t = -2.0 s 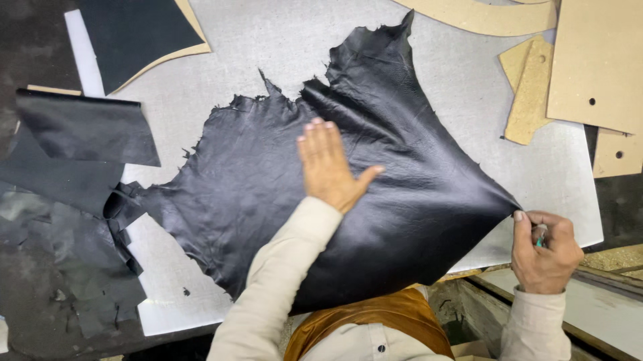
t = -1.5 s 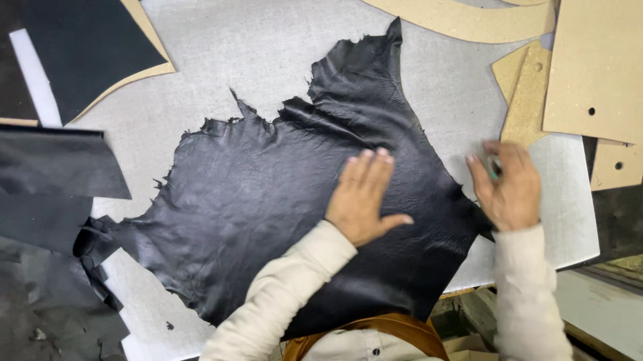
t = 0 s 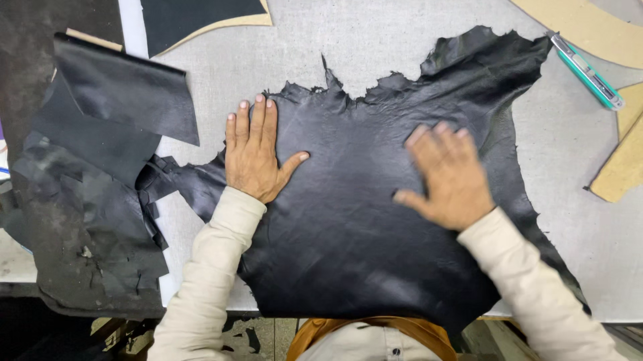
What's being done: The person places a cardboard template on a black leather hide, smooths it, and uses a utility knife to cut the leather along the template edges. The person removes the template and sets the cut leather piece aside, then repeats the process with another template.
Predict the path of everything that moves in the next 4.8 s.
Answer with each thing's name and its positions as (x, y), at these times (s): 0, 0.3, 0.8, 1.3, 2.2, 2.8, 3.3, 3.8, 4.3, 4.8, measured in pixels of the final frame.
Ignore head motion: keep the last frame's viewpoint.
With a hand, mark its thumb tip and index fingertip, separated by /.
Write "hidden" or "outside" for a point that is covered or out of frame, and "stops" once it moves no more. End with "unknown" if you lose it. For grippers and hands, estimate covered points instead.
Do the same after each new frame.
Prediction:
black leather hide: (372, 196) (367, 200) (377, 196) (381, 201) (358, 204) (372, 201) (398, 186) (417, 202) (392, 198) (358, 115)
left hand: (308, 155)/(269, 105) (291, 153)/(255, 107) (262, 138)/(250, 105) (244, 132)/(244, 110) (263, 134)/(260, 110) (274, 127)/(266, 104) (339, 212)/(314, 153) (313, 195)/(275, 150) (385, 260)/(335, 218) (432, 310)/(380, 268)
right hand: (394, 196)/(413, 138) (417, 140)/(478, 87) (237, 327)/(217, 263) (240, 271)/(241, 204) (403, 175)/(448, 124) (490, 216)/(569, 186) (520, 245)/(612, 221) (570, 278)/(638, 265) outside outside

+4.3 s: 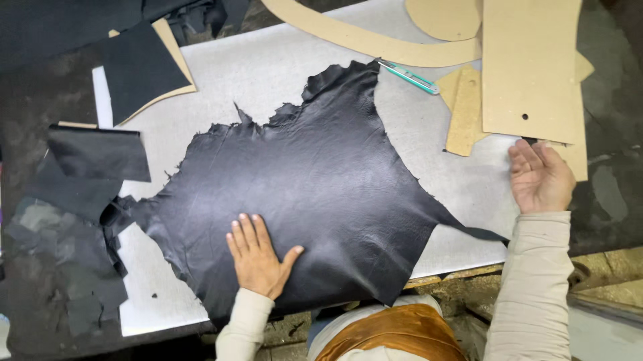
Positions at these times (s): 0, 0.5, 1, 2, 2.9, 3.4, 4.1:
black leather hide: (296, 196) (243, 130) stops
large flared cardboard template with a hole: (529, 55) (513, 57) (458, 82) (256, 185) (251, 166) (264, 164) (253, 159)
left hand: (299, 246)/(251, 215) (345, 279)/(293, 249) (393, 303)/(384, 279) (205, 259)/(186, 224) (177, 226)/(166, 190) (187, 210)/(175, 176) (180, 212)/(164, 178)
right hand: (546, 143)/(536, 143) (537, 108)/(519, 111) (524, 147)/(513, 148) (364, 212)/(370, 196) (358, 179)/(358, 168) (374, 180)/(374, 171) (359, 169)/(359, 159)

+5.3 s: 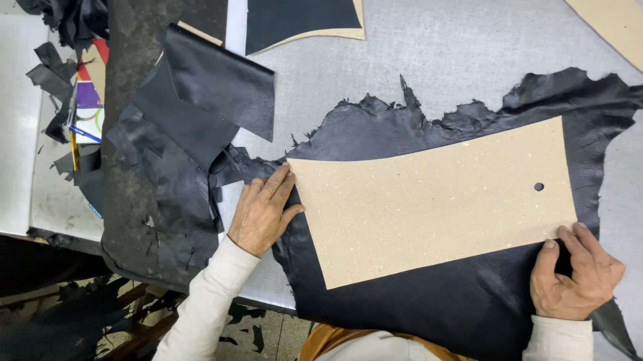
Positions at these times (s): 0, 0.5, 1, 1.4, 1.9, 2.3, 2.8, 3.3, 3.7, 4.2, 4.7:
large flared cardboard template with a hole: (432, 206) (421, 204) (415, 204) (417, 204) (414, 201) (425, 199) (422, 191) (423, 194) (397, 216) (425, 215) (432, 200)
left hand: (300, 211)/(289, 175) (304, 207)/(295, 172) (303, 213)/(292, 178) (304, 216)/(292, 181) (305, 216)/(291, 181) (308, 211)/(296, 176) (321, 216)/(312, 177) (348, 251)/(337, 200) (340, 246)/(330, 197) (375, 255)/(371, 212) (434, 274)/(402, 218)
right hand: (558, 253)/(561, 240) (553, 248)/(569, 235) (558, 242)/(571, 227) (563, 241)/(575, 224) (562, 239)/(574, 222) (557, 259)/(603, 245) (583, 264)/(623, 255) (562, 229)/(616, 222) outside outside (549, 357)/(595, 352)

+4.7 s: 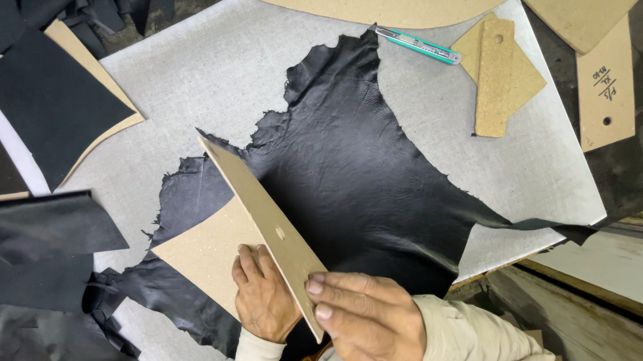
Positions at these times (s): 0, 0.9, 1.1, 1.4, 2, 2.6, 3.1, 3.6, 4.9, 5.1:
black leather hide: (327, 196) (327, 196) (327, 196) (327, 196) (327, 196) (327, 196) (327, 196) (335, 285) (256, 184) (256, 184)
large flared cardboard template with a hole: (256, 221) (255, 223) (256, 220) (248, 225) (272, 215) (286, 224) (291, 230) (281, 244) (286, 233) (288, 233)
left hand: (312, 273)/(257, 244) (273, 295)/(223, 266) (272, 294)/(220, 266) (271, 298)/(223, 270) (286, 294)/(233, 270) (324, 290)/(264, 265) outside/(178, 360) (142, 291)/(124, 282) (193, 295)/(158, 275) (193, 295)/(158, 274)
right hand: (327, 319)/(329, 302) (287, 168)/(268, 100) (298, 251)/(268, 182) (319, 173)/(325, 95) (374, 205)/(408, 134) (425, 203)/(443, 158) (348, 248)/(347, 222) (220, 298)/(186, 288) (211, 323)/(180, 279) (209, 322)/(178, 279)

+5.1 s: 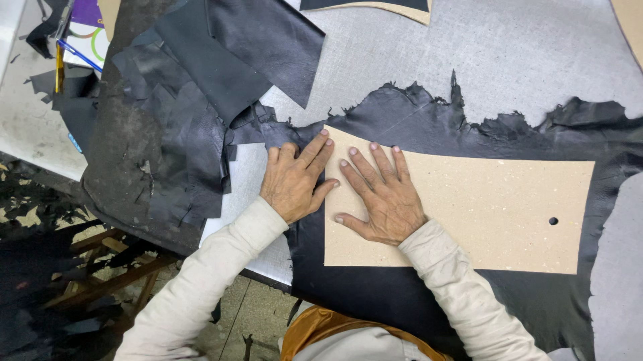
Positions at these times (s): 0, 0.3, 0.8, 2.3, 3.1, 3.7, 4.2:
large flared cardboard template with a hole: (452, 209) (460, 211) (433, 208) (439, 195) (453, 199) (404, 238) (415, 234)
left hand: (334, 184)/(327, 142) (337, 184)/(332, 143) (335, 188)/(327, 146) (334, 188)/(323, 147) (338, 219)/(324, 147) (318, 207)/(310, 151) (317, 212)/(309, 152)
right hand: (333, 218)/(341, 162) (338, 216)/(346, 162) (511, 232)/(546, 211) (543, 239)/(588, 215) (547, 247)/(612, 244) outside outside

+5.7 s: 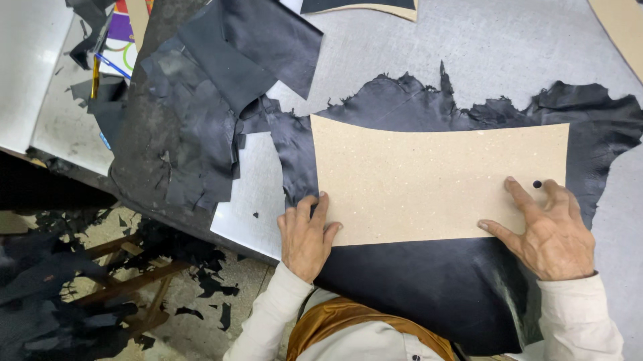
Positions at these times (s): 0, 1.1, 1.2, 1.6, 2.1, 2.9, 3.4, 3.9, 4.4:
black leather hide: (432, 256) (432, 256) (432, 256) (432, 256) (432, 256) (432, 256) (422, 254) stops
large flared cardboard template with a hole: (437, 186) (458, 178) (447, 177) (464, 185) (428, 182) (423, 182) (436, 181) stops
left hand: (337, 228)/(324, 198) (434, 302)/(446, 273) (414, 290)/(421, 264) (436, 305)/(442, 276) (344, 248)/(326, 222) (323, 181)/(279, 130) (290, 145)/(256, 124) (288, 139)/(282, 125) (290, 148)/(289, 124)
right hand: (483, 227)/(516, 184) (477, 210)/(481, 167) (480, 216)/(495, 167) (481, 219)/(494, 173) (480, 224)/(502, 176) stops

